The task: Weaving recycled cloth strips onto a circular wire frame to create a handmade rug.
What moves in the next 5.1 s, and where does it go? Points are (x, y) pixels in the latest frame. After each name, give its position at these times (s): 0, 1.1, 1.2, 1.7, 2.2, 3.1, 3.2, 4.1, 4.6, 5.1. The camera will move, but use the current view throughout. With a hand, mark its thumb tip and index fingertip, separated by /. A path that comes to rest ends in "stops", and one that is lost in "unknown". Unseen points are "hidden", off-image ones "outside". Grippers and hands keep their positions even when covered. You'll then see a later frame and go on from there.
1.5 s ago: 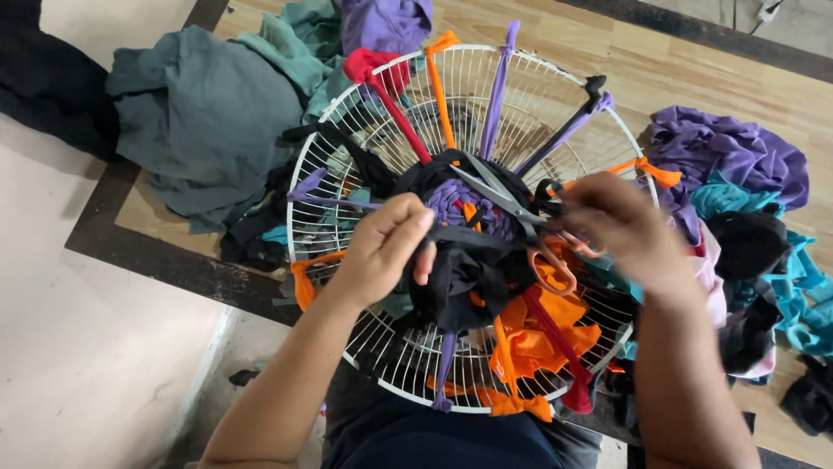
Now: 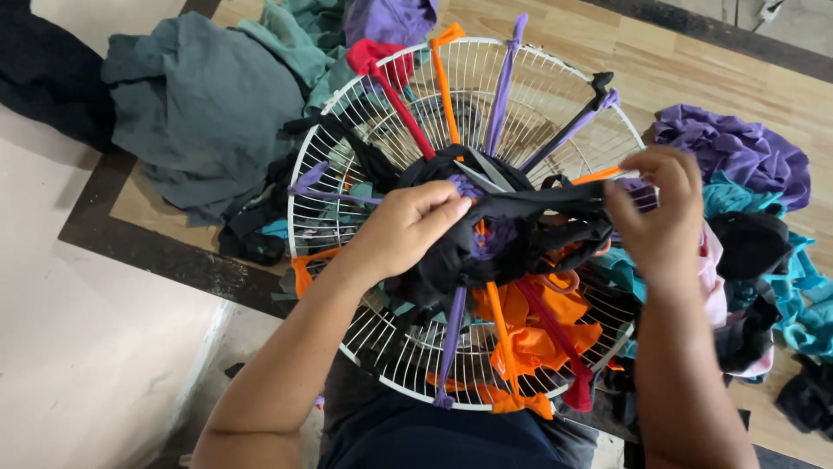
black cloth strip: (534, 208) (517, 259) (510, 259) (525, 216) (512, 236) (507, 258) (503, 257) (503, 256) (511, 261) (512, 255)
left hand: (466, 210)/(456, 224) (482, 194)/(481, 214) (468, 189)/(469, 212) (464, 199)/(460, 224) (440, 196)/(436, 219) (500, 235)/(486, 247) (499, 226)/(487, 244) (500, 226)/(486, 248) (506, 232)/(493, 250) (499, 223)/(490, 248)
right hand: (614, 184)/(629, 167) (498, 228)/(505, 180) (515, 214)/(520, 200) (626, 169)/(599, 179) (562, 222)/(565, 188) (514, 232)/(519, 223) (504, 241)/(516, 229) (508, 258)/(512, 243) (520, 256)/(523, 245) (525, 249)/(535, 243)

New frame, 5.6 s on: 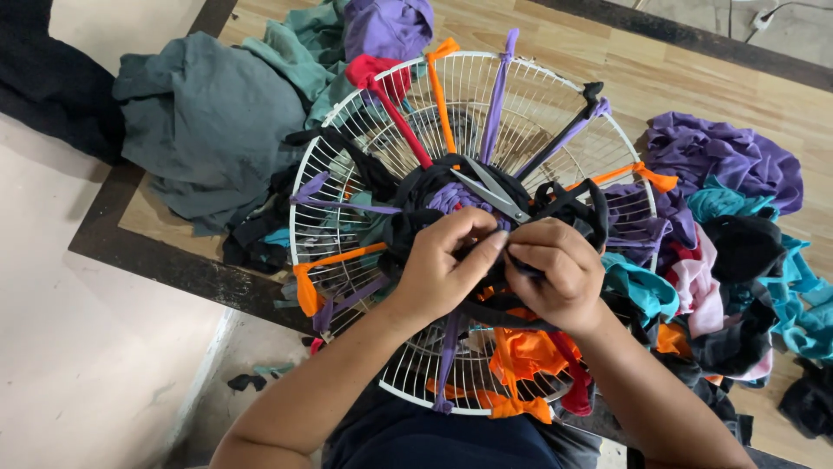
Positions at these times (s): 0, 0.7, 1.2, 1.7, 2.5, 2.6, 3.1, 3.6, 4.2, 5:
black cloth strip: (505, 267) (541, 229) (571, 226) (516, 245) (543, 244) (570, 251) (530, 248) (512, 249) (515, 250) (529, 239)
left hand: (503, 241)/(497, 238) (462, 234)/(455, 242) (421, 223)/(417, 230) (476, 229)/(480, 238) (464, 218)/(468, 228) (472, 218)/(467, 233) (495, 244)/(485, 247) (499, 260)/(482, 242) (499, 275)/(492, 253) (496, 245)/(492, 253)
right hand: (506, 252)/(522, 248) (637, 188)/(643, 188) (714, 180)/(712, 201) (532, 256)/(538, 236) (607, 240)/(593, 241) (670, 231)/(654, 256) (503, 260)/(509, 240) (522, 238)/(516, 239) (523, 253)/(522, 262) (507, 264)/(515, 256)

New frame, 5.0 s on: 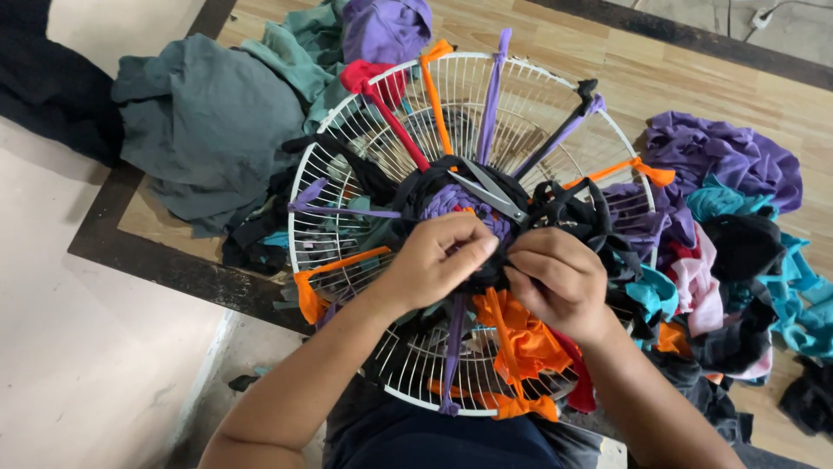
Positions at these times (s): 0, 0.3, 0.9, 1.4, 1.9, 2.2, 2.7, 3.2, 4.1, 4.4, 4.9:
black cloth strip: (527, 241) (527, 238) (571, 230) (522, 249) (526, 246) (521, 250) (513, 245) (522, 244) (511, 233) (514, 242) (530, 233)
left hand: (494, 247)/(490, 255) (495, 244)/(482, 250) (427, 204)/(422, 226) (477, 218)/(468, 240) (498, 224)/(491, 220) (491, 224)/(472, 220) (483, 229)/(467, 219) (473, 225)/(459, 221) (447, 228)/(451, 199) (463, 219)/(473, 215) (466, 220)/(452, 230)
right hand: (505, 266)/(514, 258) (499, 271)/(500, 265) (779, 185)/(758, 199) (540, 241)/(530, 239) (508, 256)/(518, 210) (496, 242)/(498, 231) (490, 250)/(495, 239) (542, 234)/(539, 242) (525, 222)/(524, 215) (524, 235)/(530, 222) (563, 212)/(569, 209)

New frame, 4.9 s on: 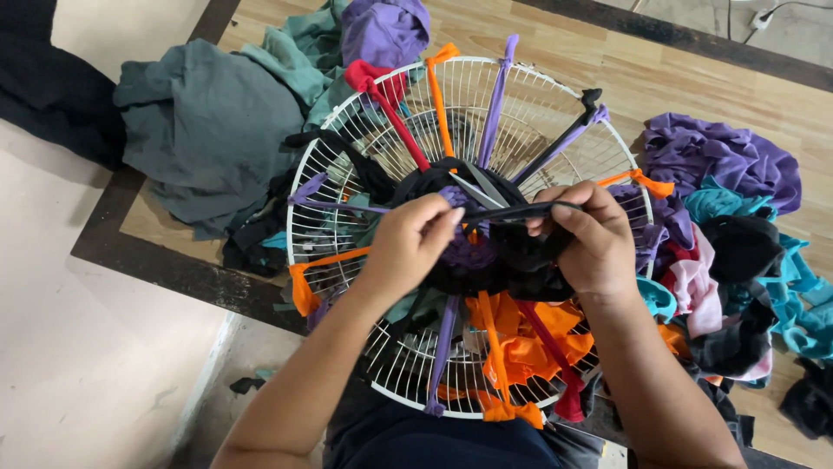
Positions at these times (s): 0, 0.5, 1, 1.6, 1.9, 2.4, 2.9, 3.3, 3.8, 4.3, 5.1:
black cloth strip: (527, 232) (508, 235) (544, 233) (561, 237) (562, 238) (561, 236) (556, 236) (561, 240) (552, 235) stops
left hand: (464, 218)/(451, 228) (453, 223)/(450, 213) (455, 219)/(447, 222) (458, 208)/(439, 215) (438, 193)/(432, 209) (450, 205)/(443, 217) (453, 213)/(442, 226) (450, 221)/(436, 228) (448, 218)/(445, 222) (451, 225)/(450, 212) (448, 222)/(453, 205)
right hand: (560, 211)/(566, 208) (476, 236)/(486, 206) (464, 230)/(469, 211) (463, 236)/(465, 226) (493, 219)/(499, 215) (465, 232)/(464, 214) (466, 230)/(470, 213) (464, 242)/(467, 239) (476, 216)/(474, 221) (481, 211)/(476, 225) (483, 212)/(473, 218)

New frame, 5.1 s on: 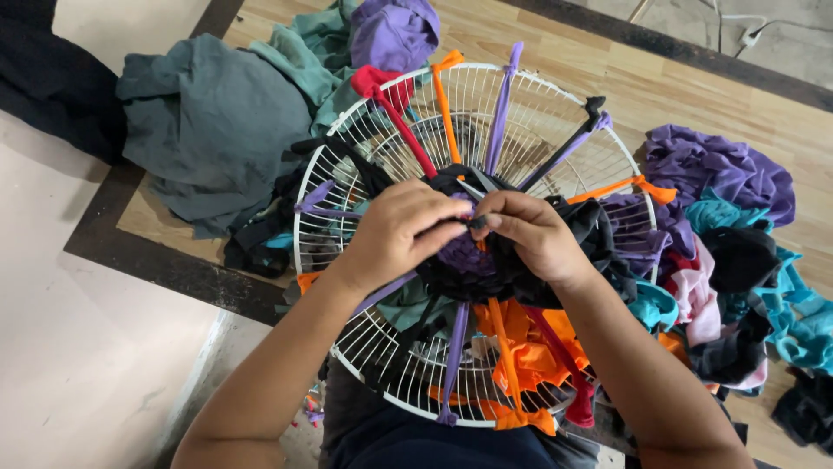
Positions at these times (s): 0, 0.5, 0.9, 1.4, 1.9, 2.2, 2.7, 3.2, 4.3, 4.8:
black cloth strip: (560, 245) (561, 244) (560, 243) (560, 246) (560, 244) (562, 243) (552, 245) (553, 245) (540, 265) (469, 274)
left hand: (460, 227)/(466, 210) (461, 231)/(456, 220) (459, 228)/(458, 218) (464, 232)/(464, 220) (474, 229)/(474, 216) (467, 240)/(471, 225) (466, 228)/(466, 216) (463, 241)/(468, 228) (467, 299)/(487, 266) (489, 315)/(469, 217)
right hand: (491, 217)/(481, 223) (481, 220)/(480, 217) (481, 224)/(476, 222) (489, 223)/(483, 221) (494, 214)/(485, 216) (491, 213)/(486, 218) (504, 209)/(496, 213) (492, 249)/(488, 225) (567, 277)/(550, 248) (483, 296)/(474, 257)

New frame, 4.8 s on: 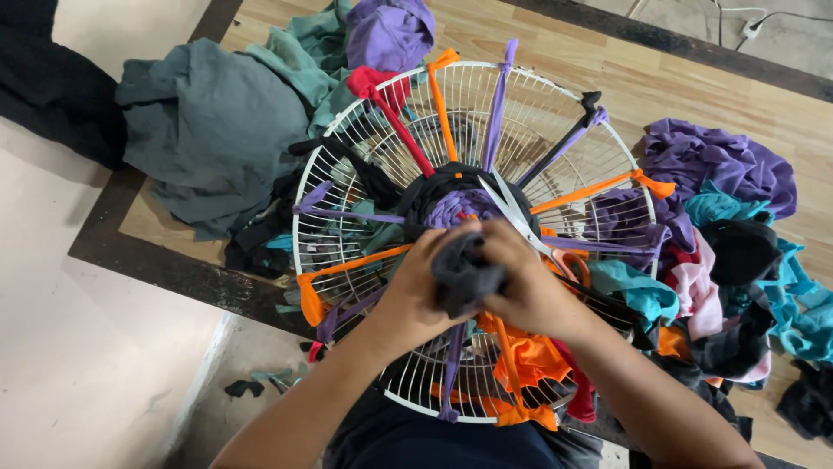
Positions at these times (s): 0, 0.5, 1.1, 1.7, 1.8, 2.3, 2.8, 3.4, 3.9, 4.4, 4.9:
black cloth strip: (465, 274) (485, 314) (484, 312) (421, 318) (415, 313) (402, 258) (379, 278) (383, 293) (375, 263) (391, 264) (388, 266)
orange-handled scissors: (531, 237) (512, 242) (496, 188) (488, 207) stops
left hand: (485, 314)/(463, 217) (460, 305)/(489, 270) (455, 315)/(481, 272) (407, 340)/(404, 280) (405, 340)/(398, 279) (392, 284)/(377, 218) (370, 287)/(368, 252) (371, 323)/(363, 259) (360, 270)/(372, 250) (372, 282)/(383, 262) (369, 289)/(401, 265)
right hand: (479, 295)/(469, 257) (517, 259)/(525, 239) (500, 207)/(507, 187) (454, 318)/(434, 294) (453, 309)/(437, 293) (450, 252)/(438, 231) (433, 266)/(420, 254) (424, 301)/(422, 289) (407, 316)/(415, 296) (407, 314)/(404, 275) (387, 326)/(407, 269)

